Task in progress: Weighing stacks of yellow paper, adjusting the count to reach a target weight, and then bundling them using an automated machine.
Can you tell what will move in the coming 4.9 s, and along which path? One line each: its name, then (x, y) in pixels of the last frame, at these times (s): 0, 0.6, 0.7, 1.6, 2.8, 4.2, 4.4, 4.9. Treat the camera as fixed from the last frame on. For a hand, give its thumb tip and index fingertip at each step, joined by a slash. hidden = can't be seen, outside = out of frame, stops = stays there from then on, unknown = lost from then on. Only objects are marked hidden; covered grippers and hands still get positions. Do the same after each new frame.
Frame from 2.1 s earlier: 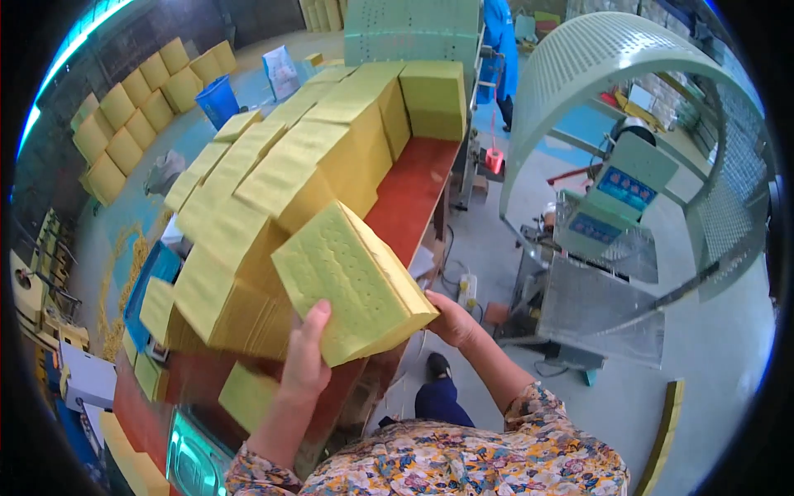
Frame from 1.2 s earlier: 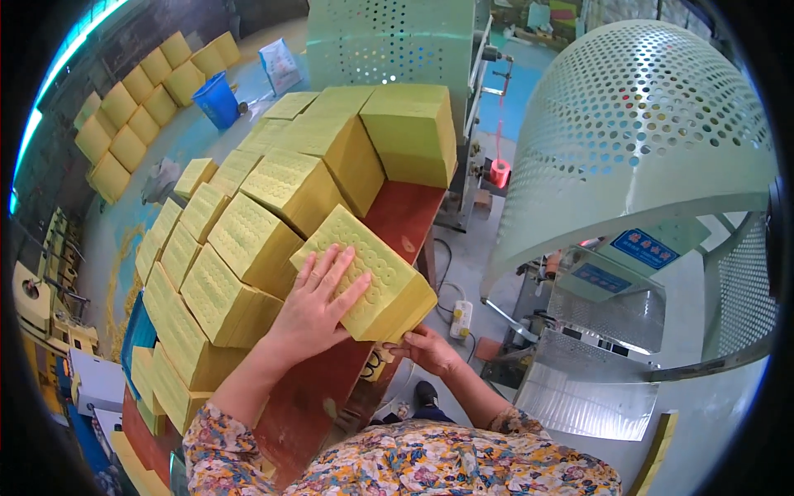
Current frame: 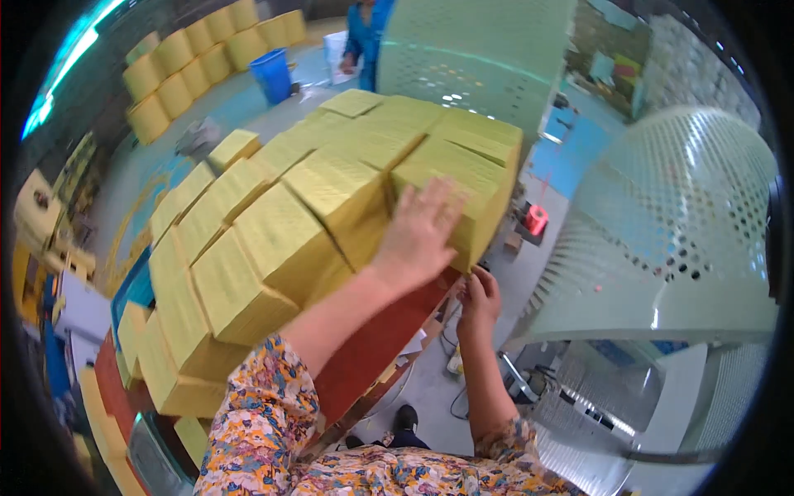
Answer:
tall yellow paper stack: (449, 198) (526, 298) stops
yellow paper stack: hidden (135, 442) (135, 442) (135, 442) (157, 472) outside outside outside
left hand: (452, 253)/(465, 197) outside outside unknown
right hand: (473, 277)/(473, 269) outside outside unknown

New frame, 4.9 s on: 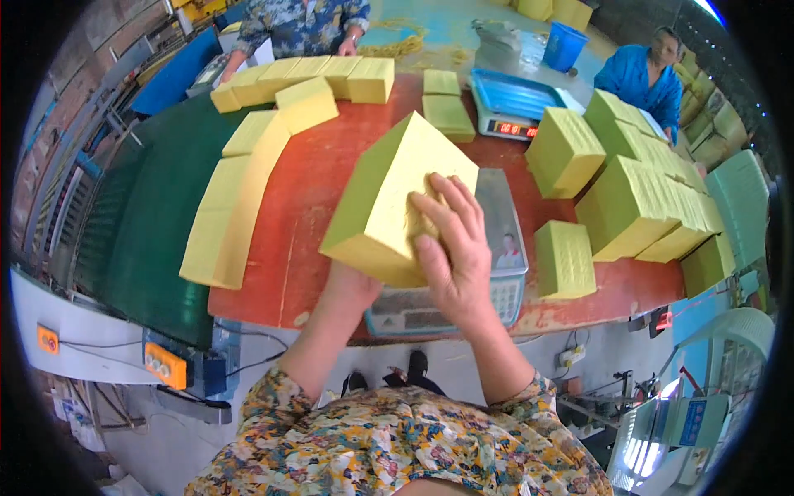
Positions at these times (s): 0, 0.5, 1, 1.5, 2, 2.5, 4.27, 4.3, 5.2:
yellow paper stack: (397, 201) (448, 202) (430, 210) (426, 218) stops
yellow paper stack: (216, 257) (216, 257) (229, 260) (283, 300) (287, 315) (275, 328) (426, 154) (427, 154) (441, 166)
left hand: (358, 223)/(375, 209) (378, 249)/(414, 247) (185, 241)/(178, 242) (260, 301)/(271, 271) (240, 342)/(256, 335) (245, 344)/(249, 323) (365, 116)/(389, 133) (362, 120)/(388, 136) (348, 227)/(362, 210)
right hand: (417, 240)/(418, 202) (459, 204)/(448, 181) (363, 291)/(348, 269) (260, 313)/(254, 284) (284, 317)/(299, 308) (289, 334)/(303, 320) (469, 172)/(460, 170) (471, 172)/(462, 168) (504, 246)/(484, 232)

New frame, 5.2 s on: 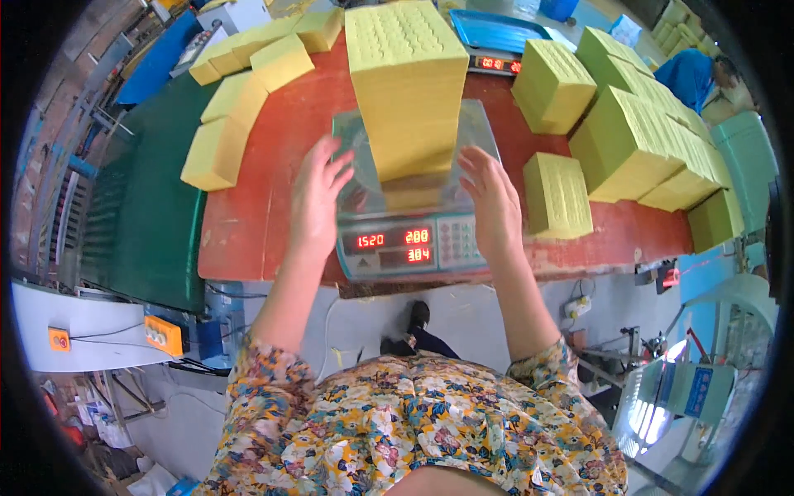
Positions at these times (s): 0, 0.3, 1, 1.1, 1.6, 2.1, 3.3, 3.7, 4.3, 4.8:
yellow paper stack: (412, 150) (412, 150) (412, 150) (412, 150) (412, 150) (404, 148) (480, 172) (599, 223) (670, 243) (676, 246)
yellow paper stack: (407, 71) (407, 71) (407, 71) (407, 71) (407, 71) (393, 61) (500, 94) (648, 170) (701, 213) (709, 216)
left hand: (315, 154)/(331, 139) (305, 323)/(318, 323) (369, 334)/(380, 330) (407, 315)/(418, 311) (362, 222)/(373, 217) (361, 102)/(370, 97) (491, 54)/(493, 75) (679, 172)/(655, 166) (711, 215)/(702, 198) (716, 239)/(726, 229)
right hand: (486, 162)/(465, 151) (467, 314)/(453, 305) (495, 320)/(483, 315) (518, 306)/(506, 302) (537, 259)/(524, 256) (462, 126)/(454, 109) (524, 197)/(495, 188) (636, 252)/(619, 228) (689, 254)/(679, 245) (688, 265)/(678, 250)

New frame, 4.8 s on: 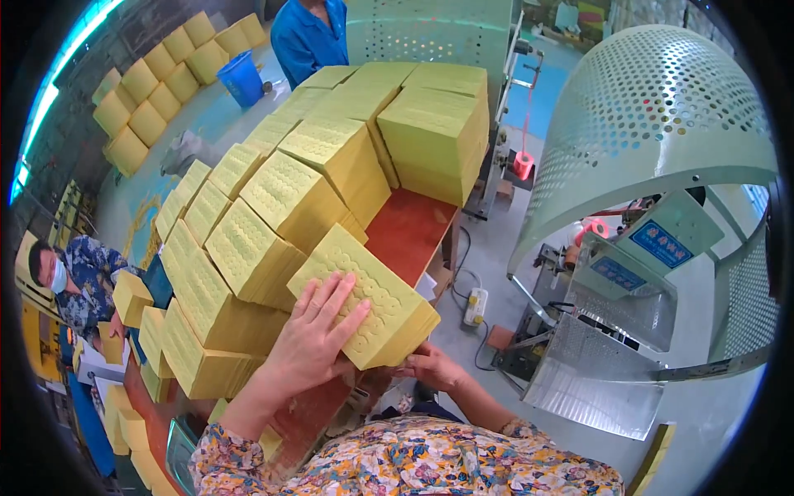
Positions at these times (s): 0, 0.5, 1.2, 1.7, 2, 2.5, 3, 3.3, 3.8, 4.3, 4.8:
yellow paper stack: (397, 329) (434, 239) (403, 214) (396, 284) stops
yellow paper stack: (356, 291) (406, 192) (365, 190) (334, 301) stops
yellow paper stack: outside outside outside outside outside outside outside outside outside (191, 489) (193, 492)
left hand: (363, 354)/(367, 306) (409, 237)/(422, 182) (399, 243)/(398, 212) outside/(225, 489) outside outside outside outside outside outside (144, 480)/(138, 481)
right hand: (416, 355)/(398, 339) (445, 263)/(440, 252) (437, 289)/(433, 283) (256, 493)/(253, 488) outside outside outside outside outside outside outside

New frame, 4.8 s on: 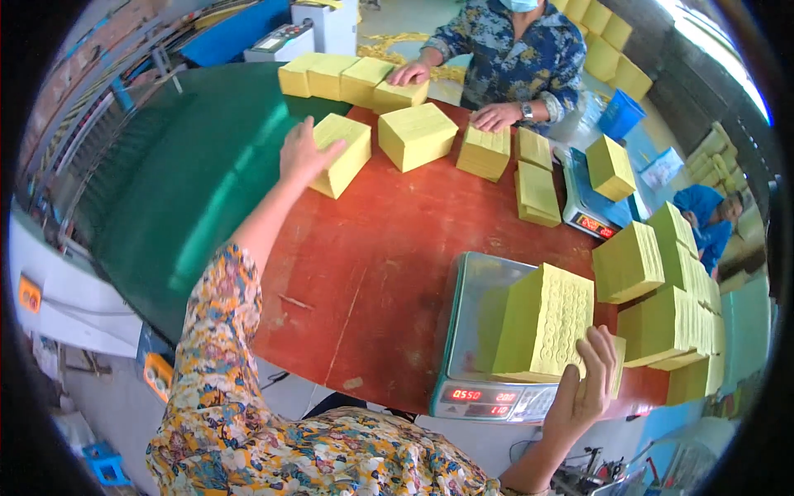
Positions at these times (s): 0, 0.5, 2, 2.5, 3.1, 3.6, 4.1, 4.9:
yellow paper stack: (543, 322) (543, 322) (543, 322) (543, 322) (543, 322) (543, 322) (543, 322) (532, 336)
yellow paper stack: (336, 155) (358, 200) (337, 376) (429, 349) (580, 280) (583, 285) (588, 295) (581, 277)
left hand: (337, 143)/(309, 121) (370, 193)/(364, 167) (314, 410)/(330, 393) (382, 411)/(402, 368) (620, 309)/(596, 289) (619, 299)/(592, 281) (608, 305)/(588, 286) (543, 295)/(542, 281)
right hand: (567, 367)/(576, 345) (442, 378)/(444, 357) (387, 422)/(393, 390) (525, 420)/(521, 379) (619, 317)/(602, 307) (613, 314)/(597, 306) (611, 318)/(597, 307) (609, 304)/(599, 285)

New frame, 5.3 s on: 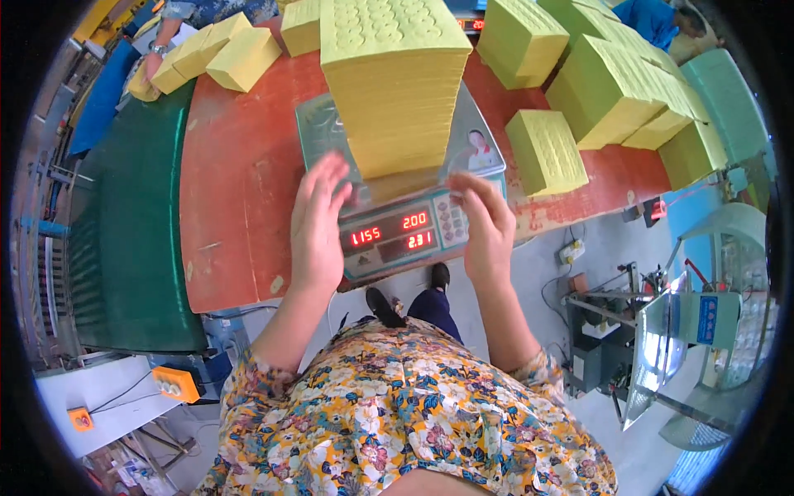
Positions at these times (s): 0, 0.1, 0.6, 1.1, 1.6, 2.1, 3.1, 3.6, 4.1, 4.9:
thin sheaf of yellow paper: hidden hidden (554, 151) (554, 151) (554, 151) (551, 138) (577, 190) (569, 217) outside (389, 11)
left hand: (315, 181)/(336, 161) (322, 234)/(343, 222) (380, 350)/(397, 344) (467, 393)/(479, 386) (530, 301)/(532, 298) (574, 180)/(574, 163) (601, 232)/(603, 230) (577, 263)/(574, 267) outside/(335, 7) (336, 6)/(327, 34)
right hand: (469, 193)/(458, 178) (473, 231)/(463, 219) (512, 327)/(503, 320) (550, 377)/(542, 376) (553, 343)/(544, 339) (567, 299)/(560, 294) (624, 225)/(610, 217) (624, 256)/(617, 236) outside (447, 4)/outside

